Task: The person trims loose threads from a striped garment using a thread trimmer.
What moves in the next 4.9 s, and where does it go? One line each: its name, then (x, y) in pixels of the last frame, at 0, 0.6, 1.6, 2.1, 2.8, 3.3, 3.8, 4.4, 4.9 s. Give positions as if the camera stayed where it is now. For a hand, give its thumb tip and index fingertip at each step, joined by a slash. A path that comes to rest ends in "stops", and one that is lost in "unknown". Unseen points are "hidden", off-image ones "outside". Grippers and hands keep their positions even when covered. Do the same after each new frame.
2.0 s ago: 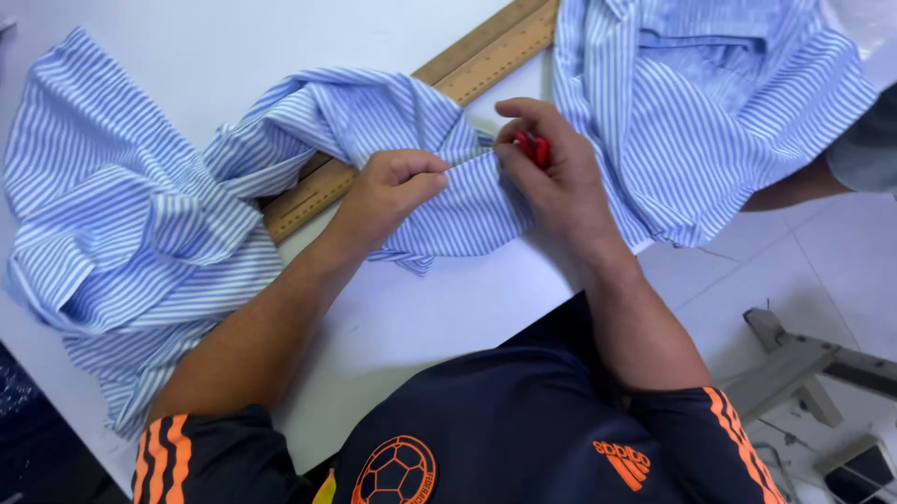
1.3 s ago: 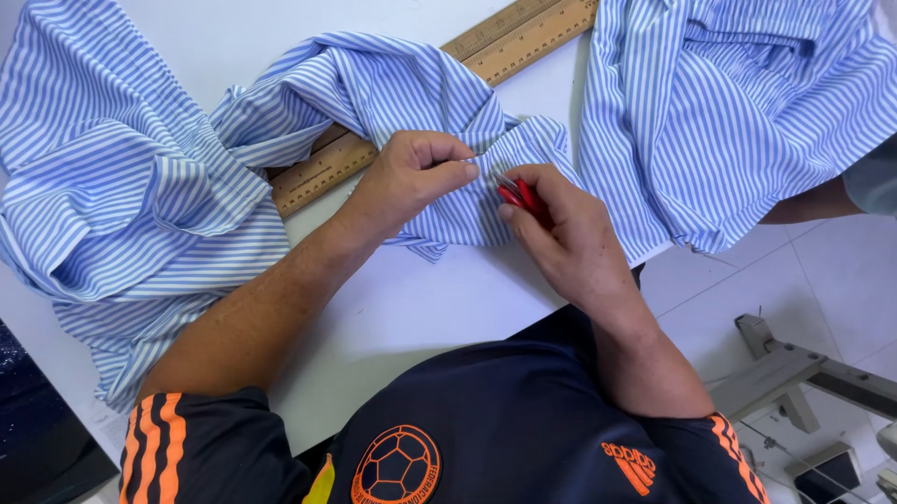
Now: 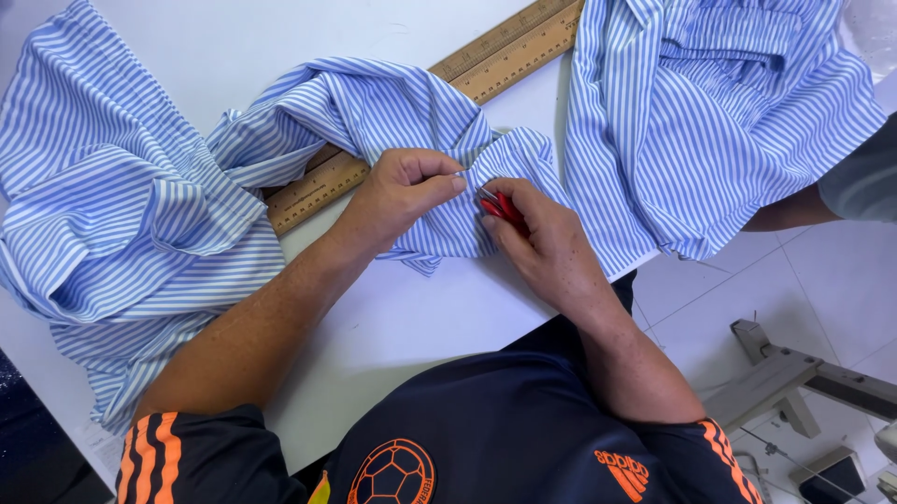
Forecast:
red thread trimmer: (500, 207) (500, 209) (499, 206) (502, 203) (497, 204) (504, 196) (475, 228) outside (513, 95)
blue and white striped garment: (381, 112) (380, 112) (378, 113) (376, 111) (373, 109) (372, 110) (353, 119) (362, 115) (345, 122)
left hand: (463, 185)/(469, 190) (462, 182)/(471, 189) (463, 180)/(470, 189) (466, 180)/(472, 189) (465, 180)/(471, 189) (466, 185)/(468, 192) (423, 153)/(452, 193) (447, 189)/(447, 207) (421, 179)/(440, 182)
right hand: (485, 221)/(486, 195) (485, 223)/(485, 198) (484, 220)/(485, 190) (485, 216)/(490, 189) (483, 216)/(487, 192) (491, 208)/(494, 185) (450, 208)/(451, 184) (563, 2)/(569, 5) (474, 107)/(456, 78)

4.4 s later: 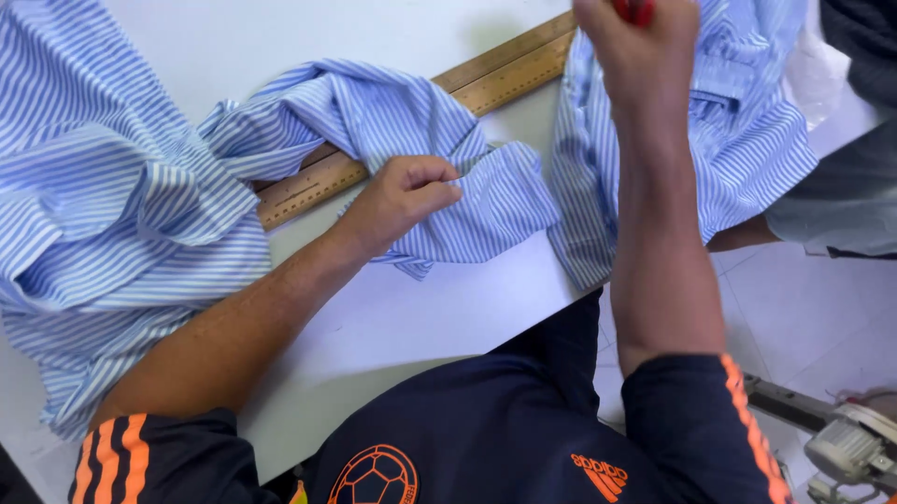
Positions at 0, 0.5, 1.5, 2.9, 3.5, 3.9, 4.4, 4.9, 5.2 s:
red thread trimmer: (635, 10) (529, 107) (495, 203) (489, 210) (489, 208) (486, 210) (495, 229) (495, 217) (494, 225)
left hand: (454, 192)/(452, 210) (434, 180)/(450, 184) (449, 180)/(449, 195) (457, 191)/(448, 205) (455, 187)/(445, 208) (456, 190)/(445, 210) (458, 199)/(448, 208) (465, 214)/(457, 210) (460, 215)/(444, 212)
right hand: (577, 31)/(581, 34) (492, 115)/(477, 88) (477, 213)/(481, 188) (475, 214)/(482, 191) (472, 216)/(481, 195) (471, 220)/(477, 198) (480, 216)/(486, 197) stops

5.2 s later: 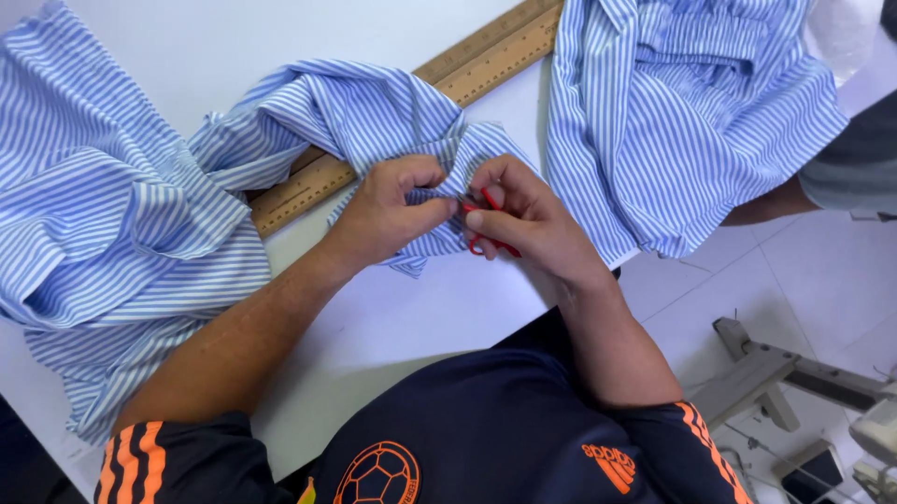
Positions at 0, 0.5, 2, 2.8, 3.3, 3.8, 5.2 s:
red thread trimmer: (485, 217) (507, 221) (491, 208) (511, 200) (525, 158) hidden (473, 194)
blue and white striped garment: (362, 115) (358, 117) (364, 113) (359, 112) (351, 112) (336, 116) (353, 114)
left hand: (450, 208)/(434, 206) (451, 211)/(439, 208) (455, 204)/(456, 198) (452, 203)/(453, 199) (445, 196)/(446, 194) (431, 189)/(436, 189) (443, 187)/(451, 187)
right hand: (470, 215)/(474, 191) (487, 202)/(492, 176) (473, 216)/(477, 187) (479, 202)/(491, 179) (490, 153)/(488, 152) outside (455, 206)/(460, 174)

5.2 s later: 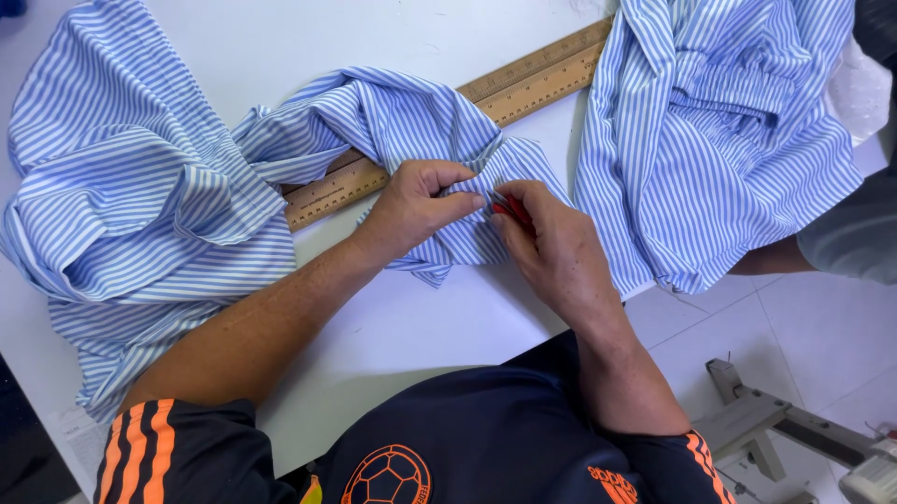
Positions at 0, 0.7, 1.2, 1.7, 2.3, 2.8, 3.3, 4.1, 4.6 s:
red thread trimmer: (512, 210) (519, 207) (518, 205) (521, 214) (534, 208) stops
blue and white striped garment: (401, 122) (409, 116) (413, 112) (418, 114) stops
left hand: (480, 201)/(485, 201) (487, 200)/(487, 205) (488, 201)/(488, 206) (494, 208)/(479, 216) (489, 205)/(495, 208) (490, 205)/(485, 217) (493, 208)/(487, 220) (497, 207)/(479, 221) (498, 201)/(485, 214)
right hand: (492, 220)/(501, 190) (498, 214)/(507, 184) (504, 215)/(509, 190) (514, 218)/(515, 187) (516, 216)/(523, 185) (513, 215)/(520, 185) (518, 216)/(526, 184) (518, 216)/(524, 184) (517, 210)/(518, 184)

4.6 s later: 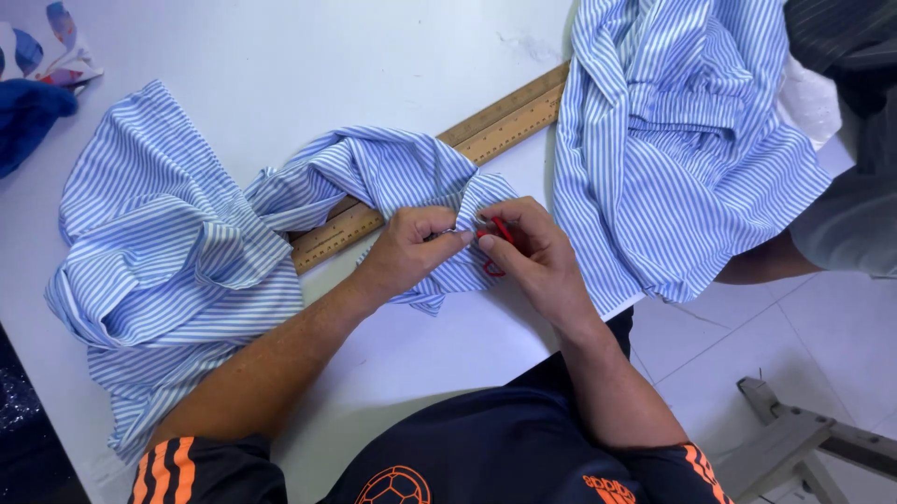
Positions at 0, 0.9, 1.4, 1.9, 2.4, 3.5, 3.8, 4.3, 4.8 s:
red thread trimmer: (498, 235) (495, 239) (495, 241) (493, 242) (504, 226) (500, 229) (509, 221) (505, 200) (489, 221)
blue and white striped garment: (388, 171) (386, 171) (384, 171) (382, 172) (384, 172) (372, 179) stops
left hand: (468, 236)/(459, 250) (461, 240)/(466, 247) (460, 240)/(466, 251) (463, 241)/(455, 249) (462, 237)/(461, 241) (454, 241)/(441, 252) (451, 237)/(444, 248) (452, 236)/(440, 254) (450, 233)/(446, 244)
right hand: (483, 242)/(481, 218) (478, 246)/(482, 214) (475, 247)/(477, 215) (486, 240)/(483, 217) (487, 236)/(487, 208) (473, 223)/(476, 213) (474, 221)/(473, 203) (476, 199)/(484, 196) (468, 219)/(469, 210)

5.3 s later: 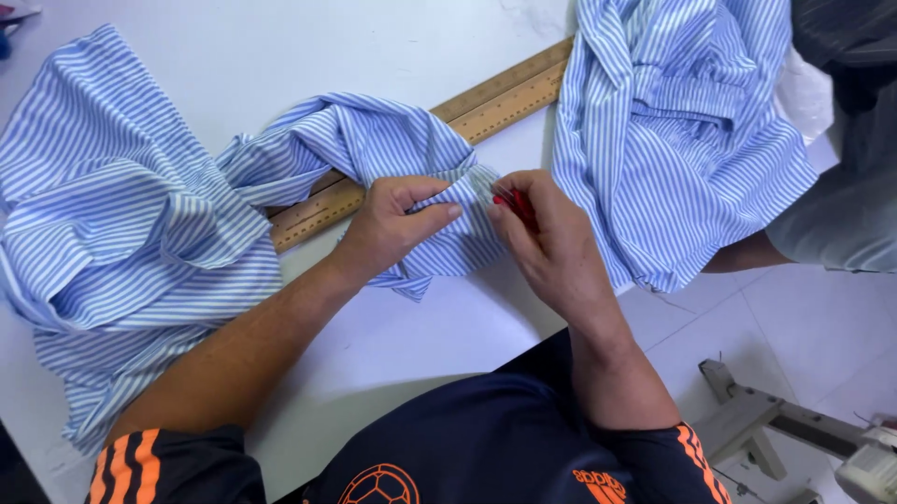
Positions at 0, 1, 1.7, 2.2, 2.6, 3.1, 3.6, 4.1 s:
red thread trimmer: (514, 204) (490, 220) (499, 218) (498, 220) (499, 216) (501, 220) (513, 211) (496, 240)
left hand: (457, 211)/(466, 207) (451, 209)/(464, 209) (454, 208)/(467, 213) (454, 208)/(468, 214) (457, 207)/(470, 214) (465, 212)/(466, 223) (459, 217)/(466, 223) (449, 207)/(444, 230)
right hand: (492, 210)/(500, 191) (469, 230)/(480, 201) (478, 224)/(489, 197) (476, 228)/(486, 199) (478, 225)/(487, 198) (486, 222)/(490, 194) (491, 222)/(507, 191) (464, 216)/(472, 205)

